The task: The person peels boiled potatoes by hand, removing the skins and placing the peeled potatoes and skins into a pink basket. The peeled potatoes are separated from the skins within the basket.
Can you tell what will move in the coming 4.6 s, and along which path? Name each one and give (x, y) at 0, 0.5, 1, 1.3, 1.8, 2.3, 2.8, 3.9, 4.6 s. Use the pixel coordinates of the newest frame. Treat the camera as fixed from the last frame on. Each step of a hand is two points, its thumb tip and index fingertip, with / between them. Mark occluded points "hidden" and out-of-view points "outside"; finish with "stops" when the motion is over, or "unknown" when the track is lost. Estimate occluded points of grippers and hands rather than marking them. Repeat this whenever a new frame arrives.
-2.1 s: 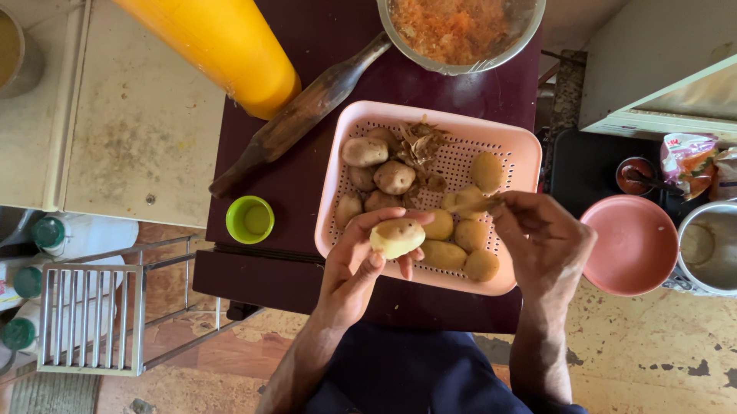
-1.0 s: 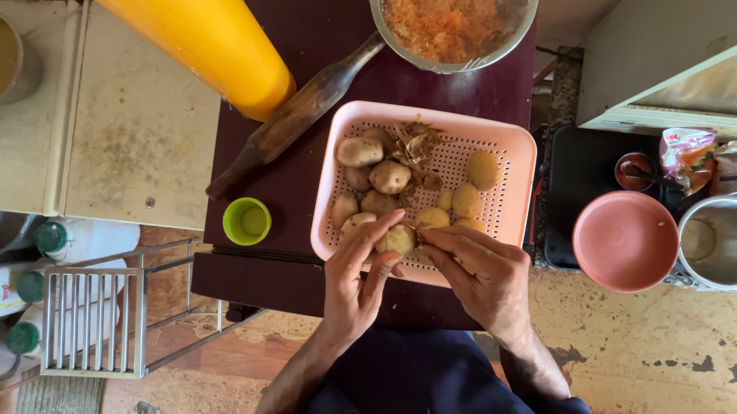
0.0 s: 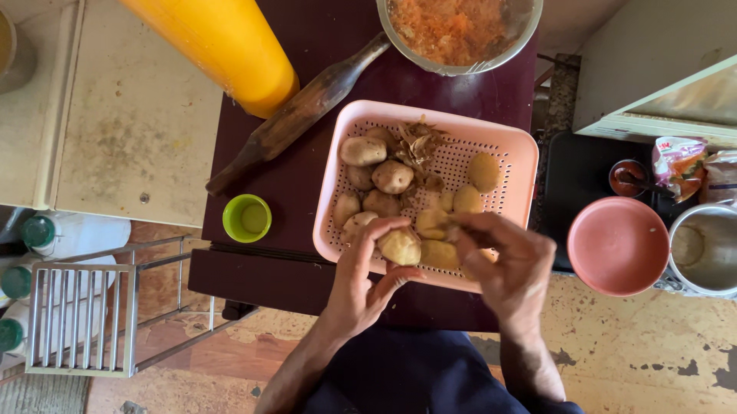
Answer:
bunch of thin potato skins: (441, 221) (419, 243) (421, 241) (434, 230) (412, 239) (424, 236) (413, 233) (409, 233) (423, 233)
left hand: (427, 273)/(407, 220) (424, 265)/(399, 209) (422, 271)/(402, 206) (420, 268)/(400, 208) (410, 260)/(395, 214) (421, 276)/(403, 219) (417, 265)/(394, 210) (411, 258)/(382, 221) (407, 263)/(386, 234)
right hand: (462, 233)/(456, 219) (426, 254)/(429, 235) (424, 253)/(434, 242) (451, 236)/(445, 229) (425, 255)/(422, 234) (432, 241)/(437, 228) (422, 251)/(424, 228) (416, 253)/(417, 228) (438, 236)/(439, 222)

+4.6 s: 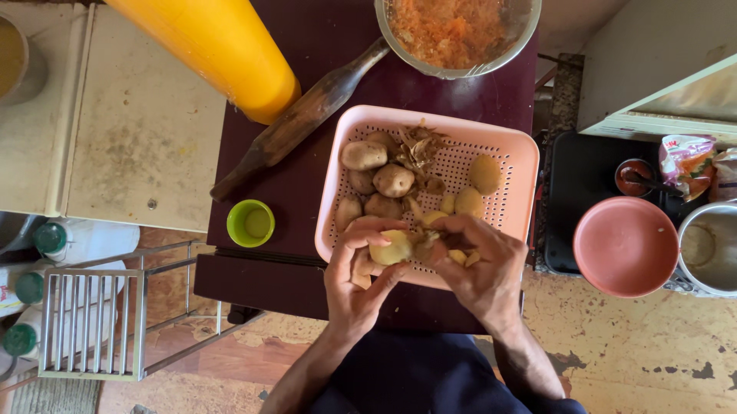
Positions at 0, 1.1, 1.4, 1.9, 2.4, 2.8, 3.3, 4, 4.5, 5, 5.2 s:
small pale boiled potato: (390, 247) (398, 250) (397, 236) (402, 248) (388, 244) (385, 240) (399, 255) (396, 255) (390, 270) stops
bunch of thin potato skins: (424, 236) (420, 233) (428, 239) (430, 251) (448, 223) (409, 236) (430, 227) (420, 237) (420, 247) (407, 260) (407, 259)
left hand: (408, 266)/(387, 237) (417, 268)/(385, 240) (390, 254)/(389, 208) (404, 274)/(410, 223) (364, 255)/(394, 212) (376, 251)/(384, 216) (371, 250)/(406, 227) (389, 259)/(407, 228) (363, 265)/(403, 241) (372, 282)/(398, 233) (379, 277)/(404, 232)
right hand: (439, 238)/(440, 225) (430, 248)/(434, 233) (430, 254)/(435, 232) (438, 263)/(432, 244) (466, 239)/(462, 217) (416, 253)/(421, 231) (442, 243)/(445, 227) (430, 254)/(432, 234) (430, 259)/(432, 239) (421, 269)/(418, 249) (422, 276)/(417, 251)

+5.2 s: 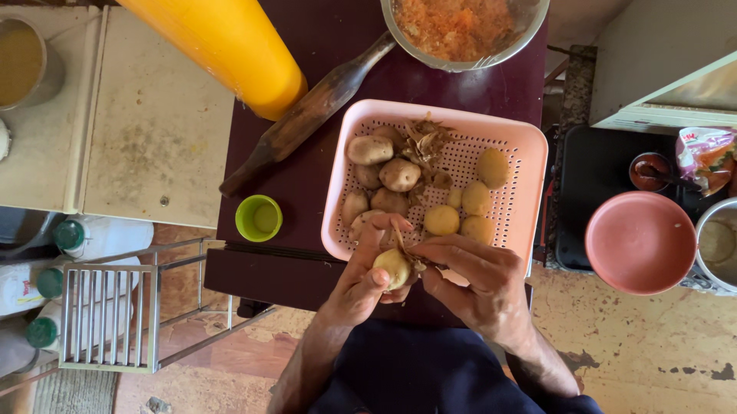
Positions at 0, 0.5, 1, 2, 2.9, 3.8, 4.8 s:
small pale boiled potato: (391, 269) (396, 255) (409, 255) hidden hidden (495, 203) (495, 203)
round yellow boiled potato: (400, 175) (400, 175) (400, 175) (397, 169) (381, 195) (397, 218) (420, 240)
bunch of thin potato skins: (410, 254) (418, 244) (438, 238) (421, 144) (412, 149) hidden hidden
bunch of potato skin strips: hidden hidden hidden hidden hidden (449, 231) (468, 199)
left hand: (381, 272)/(407, 226) (400, 274)/(396, 230) (436, 274)/(409, 229) (389, 194)/(404, 155) (390, 210)/(372, 166) (422, 240)/(396, 189) (431, 261)/(412, 212)
right hand: (425, 271)/(420, 246) (436, 258)/(433, 238) (448, 249)/(447, 230) (444, 151)/(433, 135) (413, 169)/(416, 160) (451, 229)/(452, 210) (485, 207)/(487, 195)

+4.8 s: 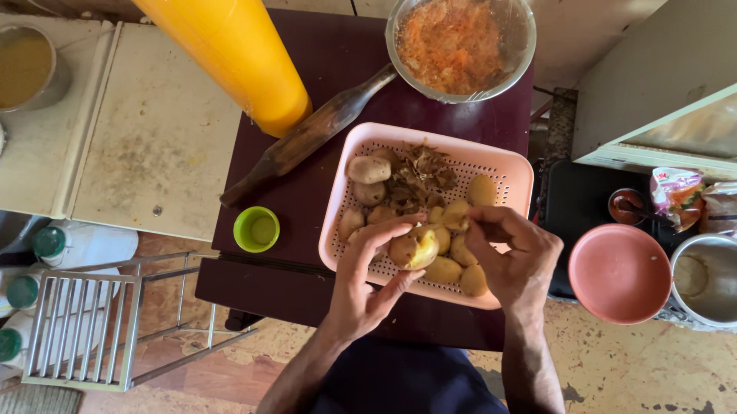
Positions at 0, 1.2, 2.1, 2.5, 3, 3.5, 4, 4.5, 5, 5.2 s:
round yellow boiled potato: (413, 247) (409, 240) (406, 232) (407, 237) (411, 239) (411, 248) (408, 241) (408, 240) (413, 256) (406, 244)
bunch of potato skin strips: (457, 216) (428, 242) (425, 229) (424, 229) (435, 228) (479, 214) (423, 226) (424, 231) (455, 221) (461, 217)
left hand: (423, 272)/(406, 225) (422, 258)/(401, 229) (423, 258)/(397, 209) (421, 262)/(396, 220) (423, 264)/(404, 223) (420, 276)/(411, 236) (413, 267)/(400, 227) (412, 263)/(405, 230) (414, 284)/(393, 243) (413, 272)/(386, 229)
right hand: (473, 224)/(475, 212) (433, 249)/(441, 237) (431, 249)/(433, 231) (434, 253)/(433, 233) (437, 253)/(446, 243) (497, 216)/(500, 204) (439, 254)/(438, 229) (436, 252)/(439, 238) (468, 240)/(465, 227) (470, 233)/(472, 222)

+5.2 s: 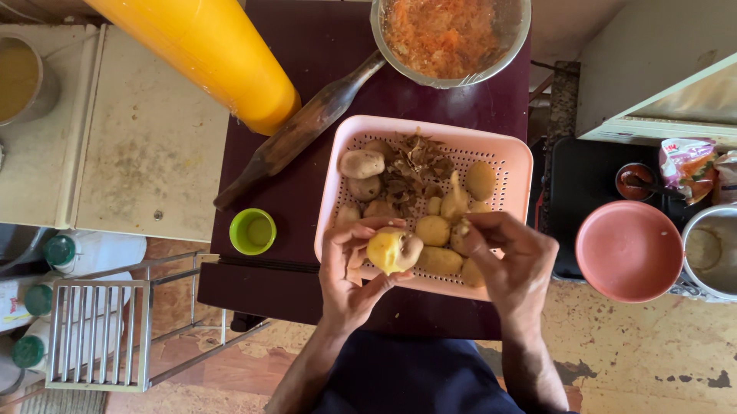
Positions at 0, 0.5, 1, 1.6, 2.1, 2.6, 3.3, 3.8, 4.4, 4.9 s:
round yellow boiled potato: (394, 250) (390, 251) (398, 256) (396, 254) (400, 258) (405, 260) (393, 258) (396, 251) (388, 251) (386, 248)
bunch of potato skin strips: (457, 213) (406, 235) (421, 242) (416, 244) (418, 234) (421, 233) (415, 238) (447, 213) (414, 238) (406, 237)
left hand: (407, 274)/(378, 230) (415, 264)/(387, 228) (411, 270)/(391, 243) (411, 278)/(405, 232) (409, 279)/(404, 235) (415, 284)/(410, 240) (410, 279)/(395, 240) (398, 279)/(387, 218) (402, 278)/(385, 223) (401, 276)/(384, 215)
right hand: (466, 230)/(469, 217) (425, 255)/(425, 237) (427, 250)/(437, 242) (434, 255)/(429, 235) (434, 259)/(431, 241) (434, 267)/(433, 247) (440, 248)/(434, 238) (457, 231)/(460, 216) (425, 258)/(423, 238) (416, 252)/(423, 242)

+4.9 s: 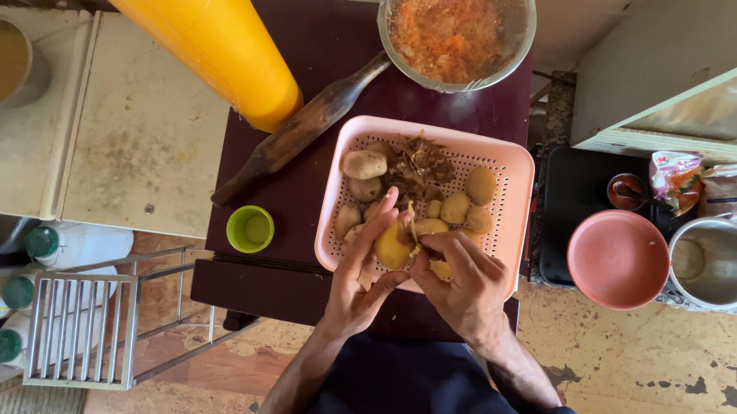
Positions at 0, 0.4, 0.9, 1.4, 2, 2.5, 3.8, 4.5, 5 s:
round yellow boiled potato: (394, 245) (399, 249) (391, 249) (394, 251) (398, 253) (403, 262) (394, 247) (392, 245) (397, 250)
bunch of potato skin strips: (412, 235) (428, 228) (425, 230) (422, 235) (425, 230) (434, 246) (425, 228) stops
left hand: (408, 273)/(392, 212) (411, 279)/(402, 225) (408, 267)/(394, 219) (414, 270)/(399, 224) (412, 277)/(401, 234) (397, 288)/(402, 242) (419, 261)/(392, 226) (415, 260)/(388, 217) (409, 260)/(393, 227)
right hand: (422, 250)/(429, 240) (447, 235)/(444, 226) (440, 244)/(440, 231) (429, 254)/(430, 233) (440, 243)/(441, 237) (452, 260)/(447, 247) (426, 252)/(433, 237) stops

